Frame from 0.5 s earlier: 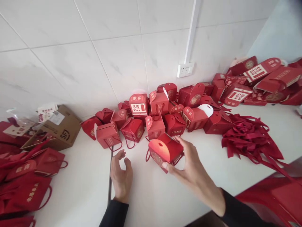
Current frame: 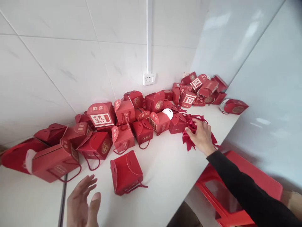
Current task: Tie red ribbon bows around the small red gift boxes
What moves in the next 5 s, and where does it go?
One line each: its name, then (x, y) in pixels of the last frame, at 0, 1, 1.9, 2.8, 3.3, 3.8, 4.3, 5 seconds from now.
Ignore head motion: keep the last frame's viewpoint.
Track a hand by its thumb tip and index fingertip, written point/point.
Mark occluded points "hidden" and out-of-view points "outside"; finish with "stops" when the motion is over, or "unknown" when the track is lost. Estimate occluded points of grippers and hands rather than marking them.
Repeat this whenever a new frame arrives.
small red gift box: (126, 172) (126, 172) (126, 172) (126, 172) (122, 207) (119, 206) (119, 208) (121, 199)
red satin ribbon: hidden (162, 163) (154, 185) (154, 172) (151, 194) (128, 180) (129, 186) (140, 184)
right hand: (186, 126)/(190, 120) (146, 160)/(145, 161) (131, 211)/(136, 216) (133, 192)/(142, 196) unknown

